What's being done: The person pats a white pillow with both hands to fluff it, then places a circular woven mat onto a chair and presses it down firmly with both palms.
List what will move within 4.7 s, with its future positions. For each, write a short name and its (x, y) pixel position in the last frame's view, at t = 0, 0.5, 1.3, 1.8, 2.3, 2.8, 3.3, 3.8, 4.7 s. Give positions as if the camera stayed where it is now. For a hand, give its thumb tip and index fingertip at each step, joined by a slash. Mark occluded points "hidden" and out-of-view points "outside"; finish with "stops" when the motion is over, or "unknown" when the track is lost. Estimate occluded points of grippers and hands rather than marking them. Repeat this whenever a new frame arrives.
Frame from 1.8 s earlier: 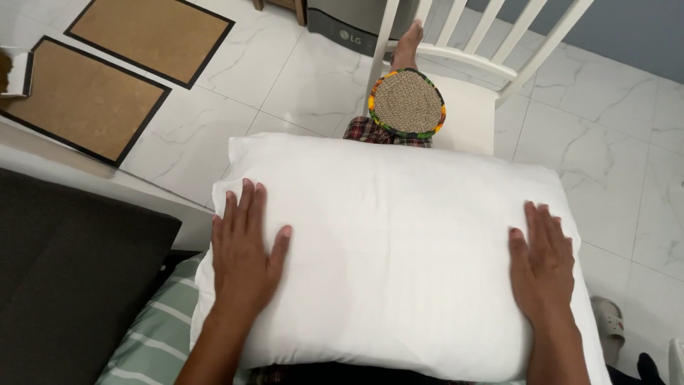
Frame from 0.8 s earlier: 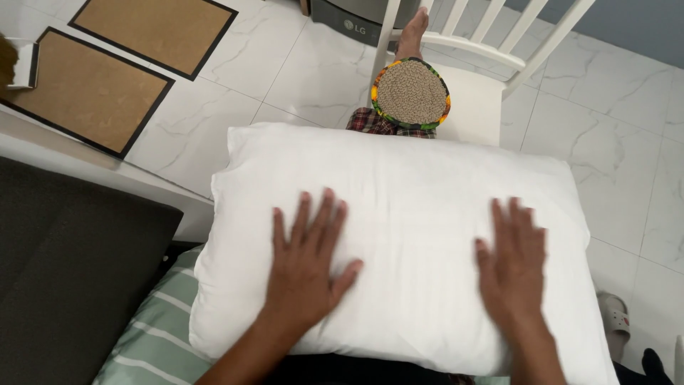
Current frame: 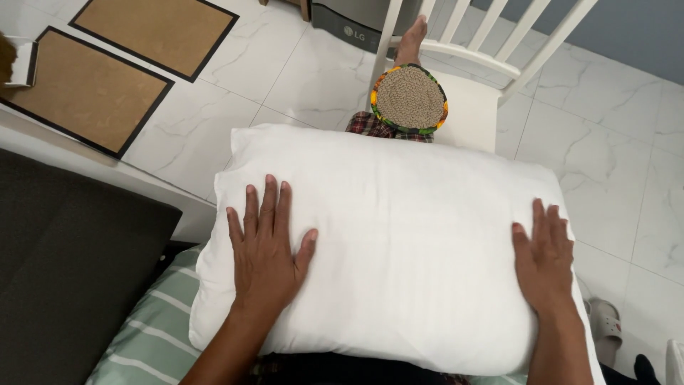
left hand: (313, 230)/(284, 185) (371, 268)/(356, 211) (380, 259)/(360, 202) (315, 196)/(285, 157) (367, 188)/(364, 158) (333, 155)/(313, 135) (366, 237)/(374, 192) (363, 258)/(364, 210) (337, 249)/(355, 200)
right hand: (521, 227)/(537, 201) (389, 262)/(390, 212) (389, 239)/(390, 190) (531, 190)/(538, 178) (400, 219)/(398, 176) (484, 163)/(492, 154) (363, 256)/(363, 204) (405, 259)/(404, 214) (362, 260)/(359, 215)

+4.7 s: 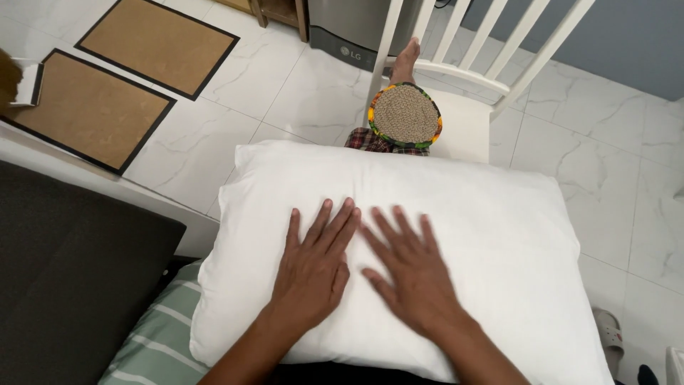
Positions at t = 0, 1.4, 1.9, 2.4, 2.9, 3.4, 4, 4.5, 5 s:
left hand: (339, 260)/(357, 212) (303, 217)/(288, 179) (340, 232)/(334, 193) (292, 219)/(270, 183) (384, 282)/(379, 233) (301, 241)/(276, 199) (330, 252)/(309, 206) (370, 276)/(348, 221) (306, 242)/(282, 199)
right hand: (364, 270)/(361, 226) (501, 228)/(516, 203) (340, 239)/(336, 200) (531, 206)/(536, 195) (379, 298)/(384, 250) (532, 263)/(545, 236) (473, 259)/(482, 223) (418, 282)/(433, 236) (513, 249)/(520, 220)

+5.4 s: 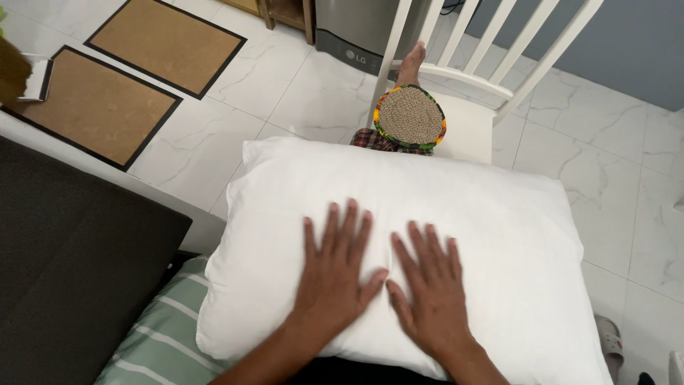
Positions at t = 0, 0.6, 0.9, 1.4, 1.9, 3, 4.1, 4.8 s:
left hand: (387, 269)/(369, 215) (354, 247)/(332, 199) (380, 266)/(370, 215) (348, 248)/(321, 198) (350, 246)/(333, 198) (315, 231)/(288, 188) (338, 248)/(313, 200) (332, 241)/(309, 194)
right hand: (389, 282)/(396, 238) (493, 248)/(506, 217) (409, 278)/(417, 235) (507, 249)/(523, 220) (458, 251)/(467, 215) (519, 240)/(529, 214) (460, 260)/(473, 223) (514, 243)/(528, 218)

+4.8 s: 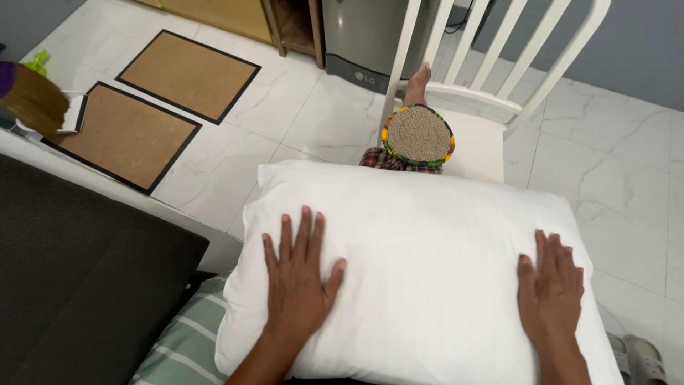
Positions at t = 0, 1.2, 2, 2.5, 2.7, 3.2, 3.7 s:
left hand: (342, 261)/(319, 215) (396, 301)/(386, 250) (385, 299)/(374, 249) (312, 252)/(289, 212) (388, 281)/(376, 229) (309, 241)/(287, 203) (350, 253)/(334, 208)
right hand: (527, 260)/(540, 234) (434, 288)/(449, 245) (420, 291)/(434, 247) (544, 258)/(566, 241) (417, 289)/(432, 240) (554, 255)/(570, 239) (464, 258)/(474, 219)

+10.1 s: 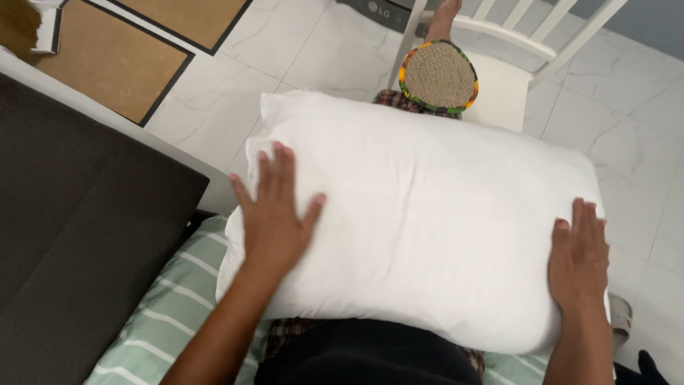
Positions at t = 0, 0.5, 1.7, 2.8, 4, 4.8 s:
left hand: (322, 194)/(287, 148) (344, 177)/(344, 136) (341, 156)/(340, 121) (352, 161)/(345, 125) (393, 248)/(405, 199) (400, 233)/(406, 182)
right hand: (566, 222)/(583, 202) (483, 211)/(496, 170) (372, 209)/(380, 158) (521, 188)/(535, 161) (405, 254)/(417, 208) (412, 234)/(420, 189)

